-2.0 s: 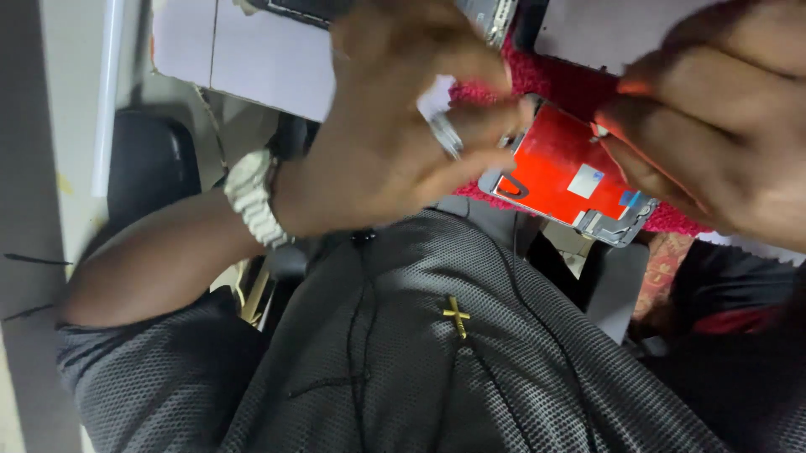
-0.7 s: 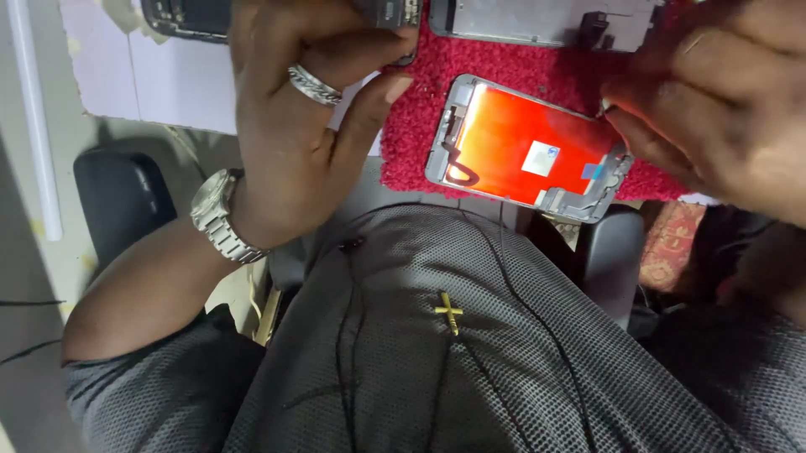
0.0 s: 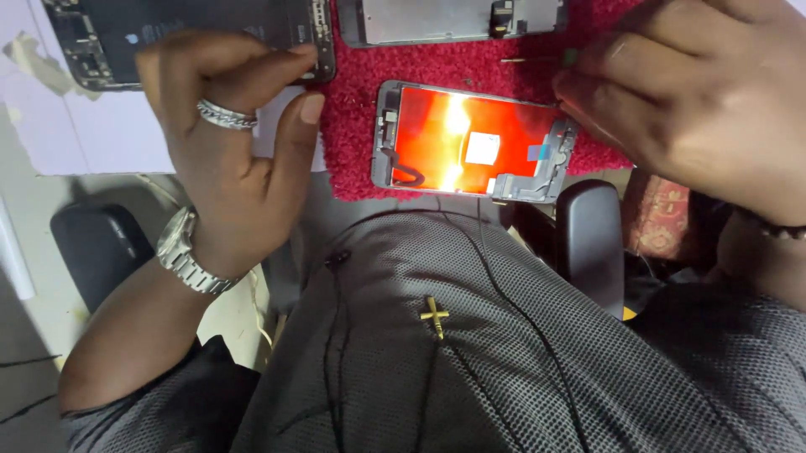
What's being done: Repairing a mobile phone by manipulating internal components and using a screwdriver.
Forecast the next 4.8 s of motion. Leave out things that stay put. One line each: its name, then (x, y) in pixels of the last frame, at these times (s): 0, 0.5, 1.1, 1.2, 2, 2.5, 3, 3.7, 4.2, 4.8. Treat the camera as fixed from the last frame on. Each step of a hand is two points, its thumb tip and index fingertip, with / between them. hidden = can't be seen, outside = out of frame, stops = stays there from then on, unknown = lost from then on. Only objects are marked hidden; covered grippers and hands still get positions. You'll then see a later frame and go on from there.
red-backed phone screen assembly: (474, 142) (474, 142) (423, 139) (418, 140) (439, 140) (445, 139) (461, 133) (442, 254) (426, 263) (443, 272)
left hand: (304, 95)/(306, 51) (300, 93)/(306, 58) (300, 108)/(315, 107) (301, 105)/(310, 107) (284, 106)/(297, 89) (296, 115)/(298, 89) unknown
right hand: (560, 83)/(569, 78) (551, 84)/(544, 62) (381, 188)/(411, 130) (378, 174)/(410, 138) (410, 147)/(419, 143) (419, 219)/(468, 74) (398, 194)/(467, 78) (445, 264)/(460, 200) (436, 273)/(456, 223) (452, 285)/(481, 250)

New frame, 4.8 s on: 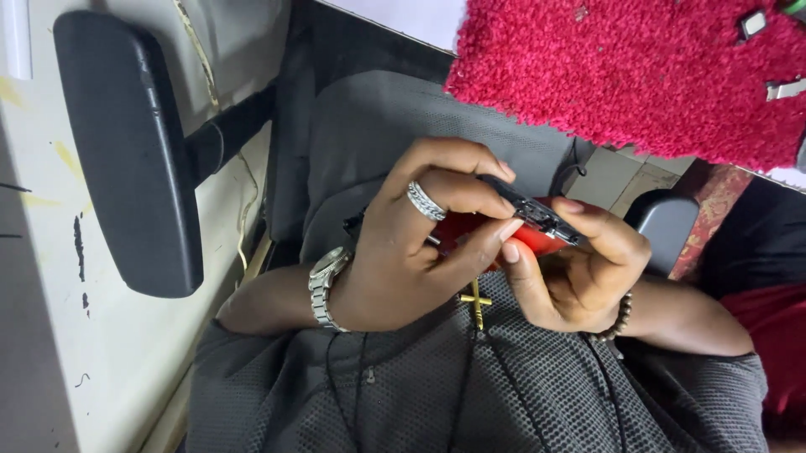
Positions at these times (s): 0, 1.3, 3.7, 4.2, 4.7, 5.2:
red-backed phone screen assembly: (514, 226) (508, 219) (551, 201) (559, 157) (540, 121) (543, 116)
left hand: (506, 218)/(503, 210) (492, 195)/(500, 199) (560, 173)/(583, 96) (562, 142)/(572, 45) (542, 110)/(553, 40) (538, 110)/(533, 59)
right hand: (519, 244)/(577, 211) (529, 231)/(567, 185) unknown

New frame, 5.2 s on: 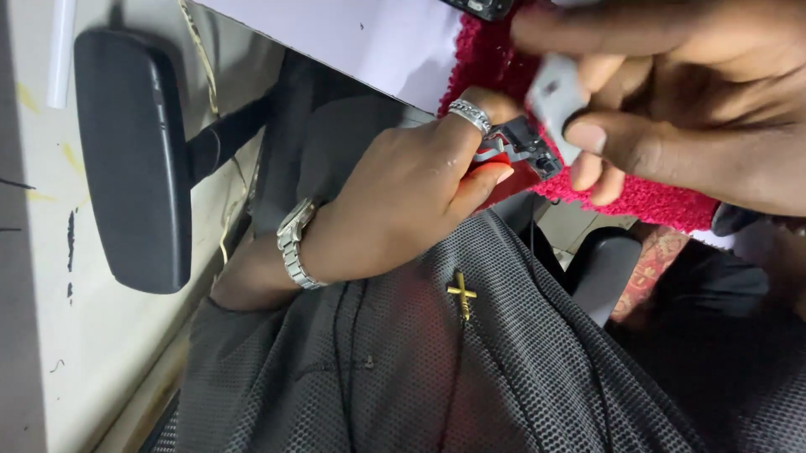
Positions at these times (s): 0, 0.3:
flat metal pry tool: (558, 103) (557, 83)
left hand: (502, 168)/(502, 127) (501, 168)/(500, 108)
right hand: (565, 126)/(537, 34) (537, 95)/(536, 56)

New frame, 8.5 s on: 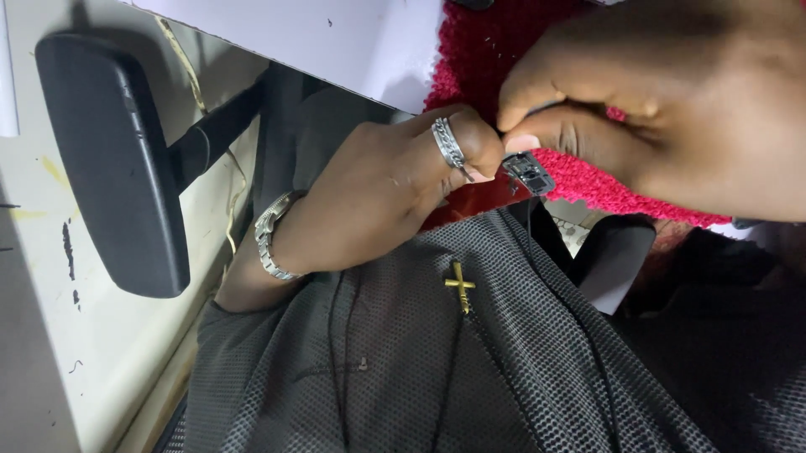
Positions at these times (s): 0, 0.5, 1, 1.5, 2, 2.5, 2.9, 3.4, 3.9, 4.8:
red-backed phone screen assembly: (489, 191) (483, 192) (481, 194) (484, 188) (505, 232) (508, 226) (504, 220) (500, 220) (497, 231) (493, 229)
flat metal pry tool: hidden (531, 105) (528, 106) (684, 83) (691, 145) (580, 177) (579, 187) (574, 192) (555, 214) (569, 170)
left hand: (475, 166)/(480, 171) (465, 154)/(476, 164) (453, 160)/(469, 166) (458, 167)/(456, 157) (475, 203)/(474, 195) (507, 243)/(493, 185) (513, 221)/(499, 188) (510, 257)/(488, 205) (456, 212)/(480, 215) (485, 223)/(472, 204)

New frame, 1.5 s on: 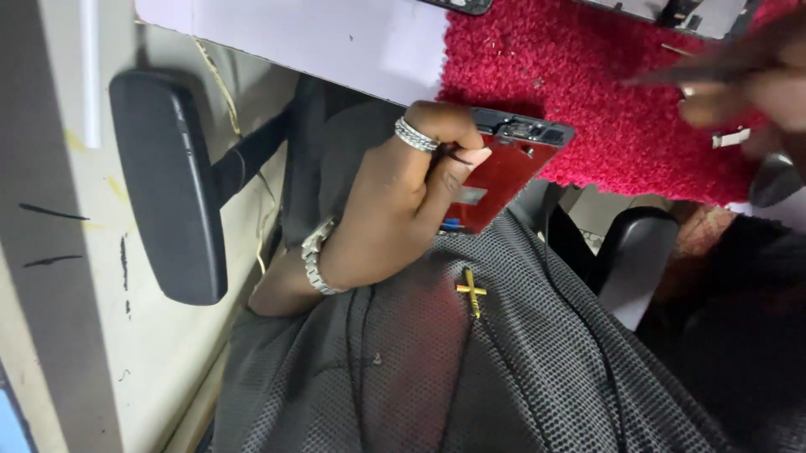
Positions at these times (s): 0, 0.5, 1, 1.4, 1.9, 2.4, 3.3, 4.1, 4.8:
red-backed phone screen assembly: (497, 174) (519, 213) (522, 209) (518, 203) (514, 202) (511, 211) (509, 213) (483, 233) (479, 228)
flat metal pry tool: (686, 73) (687, 117) (588, 160) (588, 169) (583, 174) (566, 195) (577, 155) (572, 160) (548, 217)
left hand: (472, 156)/(470, 147) (489, 187)/(488, 180) (521, 221)/(504, 168) (525, 199)/(509, 169) (525, 232)/(501, 184) (471, 187)/(494, 194) (500, 206)/(487, 187) (461, 203)/(467, 200) (459, 199)/(459, 197)
right hand: (679, 101)/(644, 73) (669, 179)/(679, 131) (563, 200)/(599, 174) (553, 201)/(590, 184) (550, 204)/(586, 189) (536, 218)/(572, 210) (559, 199)/(585, 162) (578, 205)/(579, 165) (559, 215)/(562, 233)

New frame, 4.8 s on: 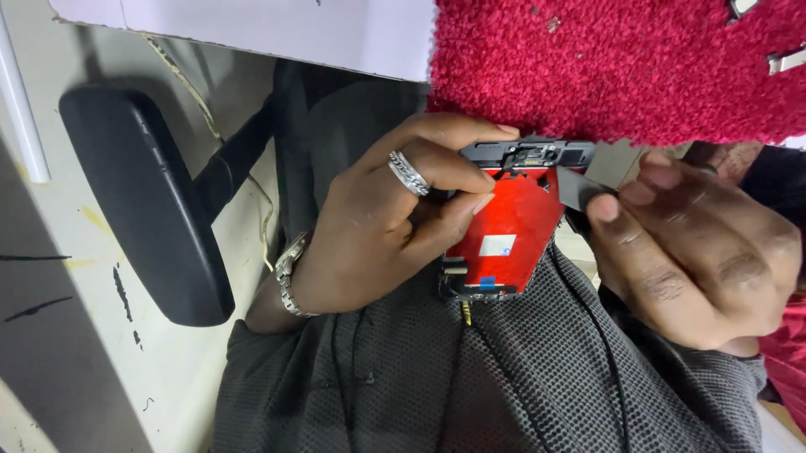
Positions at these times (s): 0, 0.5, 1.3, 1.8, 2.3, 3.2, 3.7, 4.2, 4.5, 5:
red-backed phone screen assembly: (510, 220) (515, 218) (514, 219) (518, 223) (532, 239) (528, 239) (531, 238) (534, 241) (532, 243) (531, 248)
flat metal pry tool: (586, 194) (588, 190) (579, 196) (595, 192) (598, 205) (605, 204) (604, 205) (593, 213) (598, 212) (611, 209)
left hand: (481, 189)/(483, 188) (486, 189)/(486, 193) (487, 197)/(485, 201) (488, 202)/(487, 200) (505, 210)/(497, 213) (502, 212)/(497, 214) (506, 212)/(499, 222) stops
right hand: (598, 190)/(606, 211) (604, 192)/(609, 202) (584, 204)/(597, 214) (632, 211)/(616, 195) (621, 210)/(617, 217) (654, 233)/(616, 198) (653, 251)/(618, 206) (614, 219)/(605, 224) (646, 219)/(615, 223) (654, 213)/(626, 214)

